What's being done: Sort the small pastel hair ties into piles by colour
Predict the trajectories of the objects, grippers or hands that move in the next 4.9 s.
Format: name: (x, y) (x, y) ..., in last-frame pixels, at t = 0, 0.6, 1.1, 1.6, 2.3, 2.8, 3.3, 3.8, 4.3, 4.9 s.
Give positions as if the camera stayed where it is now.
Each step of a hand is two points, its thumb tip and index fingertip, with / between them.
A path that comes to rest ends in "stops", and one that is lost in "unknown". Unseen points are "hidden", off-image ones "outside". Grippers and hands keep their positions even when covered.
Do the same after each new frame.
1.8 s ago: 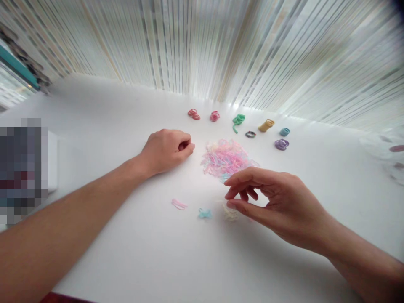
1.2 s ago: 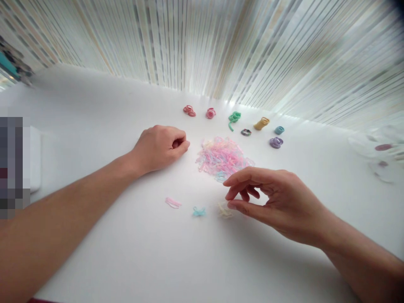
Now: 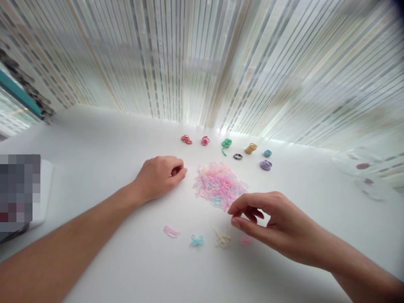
lilac hair tie: hidden hidden hidden (199, 167) (215, 158) (277, 210) (273, 238) (275, 245) stops
right hand: (234, 220)/(233, 225) (220, 170)/(217, 172) (204, 161)/(196, 162) (202, 165)/(198, 166) (220, 156)/(221, 159) (284, 210)/(284, 215) (286, 238)/(284, 245) (289, 248)/(285, 253) (287, 214)/(289, 222) (261, 173)/(259, 176)

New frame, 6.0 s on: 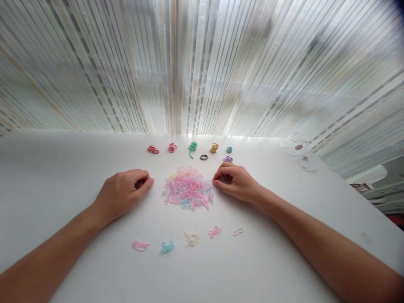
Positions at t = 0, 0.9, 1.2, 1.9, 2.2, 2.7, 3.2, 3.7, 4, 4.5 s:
lilac hair tie: (211, 184) (213, 175) (214, 175) (243, 224) (243, 229) (241, 232) stops
right hand: (216, 183)/(215, 184) (217, 173)/(217, 177) (217, 172)/(218, 176) (246, 218)/(251, 225) (246, 223)/(248, 230) (244, 218)/(243, 225) (245, 213)/(241, 215) (243, 191)/(241, 193) (239, 185)/(239, 187) (220, 156)/(221, 160)

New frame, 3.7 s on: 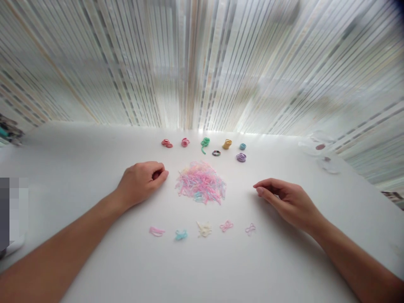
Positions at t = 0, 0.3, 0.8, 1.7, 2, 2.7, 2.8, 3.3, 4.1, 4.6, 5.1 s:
pink hair tie: hidden hidden hidden (205, 184) (205, 184) (209, 179) (210, 179) (214, 176) (227, 205) (228, 225) (228, 226)
right hand: (256, 189)/(253, 190) (252, 182)/(251, 185) (236, 151)/(236, 155) (210, 185)/(207, 186) (210, 185)/(207, 188) (216, 179)/(214, 182) (217, 178)/(215, 181) (218, 177)/(218, 180) (232, 204)/(232, 208) (233, 228)/(231, 227) (235, 220)/(228, 221)

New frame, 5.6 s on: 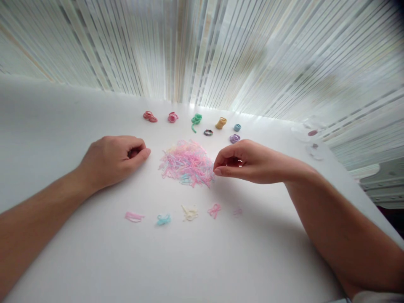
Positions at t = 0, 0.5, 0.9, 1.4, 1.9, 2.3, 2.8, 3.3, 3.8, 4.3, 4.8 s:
pink hair tie: hidden hidden hidden hidden hidden (190, 163) (196, 158) (203, 158) (205, 160) (212, 163) (233, 205)
right hand: (218, 174)/(219, 178) (218, 141)/(224, 149) (217, 141)/(223, 149) (211, 151)/(214, 158) (197, 163)/(193, 164) (193, 164)/(192, 165) (198, 160)/(199, 159) (203, 157)/(205, 158) (200, 163)/(207, 165) (204, 164)/(213, 169) (232, 200)/(243, 217)

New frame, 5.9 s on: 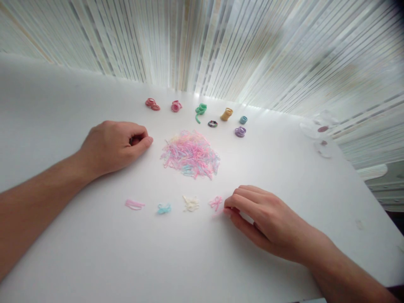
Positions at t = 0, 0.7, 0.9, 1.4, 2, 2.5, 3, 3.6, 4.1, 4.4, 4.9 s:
pale yellow hair tie: hidden hidden hidden hidden hidden hidden hidden (195, 138) (202, 130) (203, 126) (199, 130)
right hand: (230, 209)/(231, 219) (227, 201)/(232, 213) (233, 200)/(235, 210) (249, 176)/(260, 192) (245, 150)/(244, 155) (218, 116)/(216, 122) (203, 137)/(200, 141) (201, 139)/(199, 143) (207, 131)/(206, 136) (207, 126)/(207, 132) (207, 131)/(207, 136)

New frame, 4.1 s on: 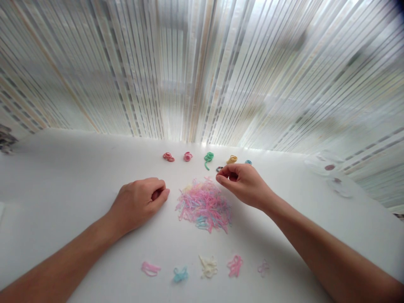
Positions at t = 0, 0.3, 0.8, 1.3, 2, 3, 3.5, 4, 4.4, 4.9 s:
pale yellow hair tie: (214, 178) (215, 177) (213, 186) (211, 198) (231, 239) (211, 271) stops
right hand: (219, 179)/(218, 183) (219, 177)/(219, 181) (221, 185)/(220, 190) (218, 195)/(221, 200) (237, 232)/(238, 239) (223, 268)/(220, 276) (225, 268)/(220, 275) (241, 232)/(245, 248) (252, 209)/(249, 209) (253, 198)/(249, 197)

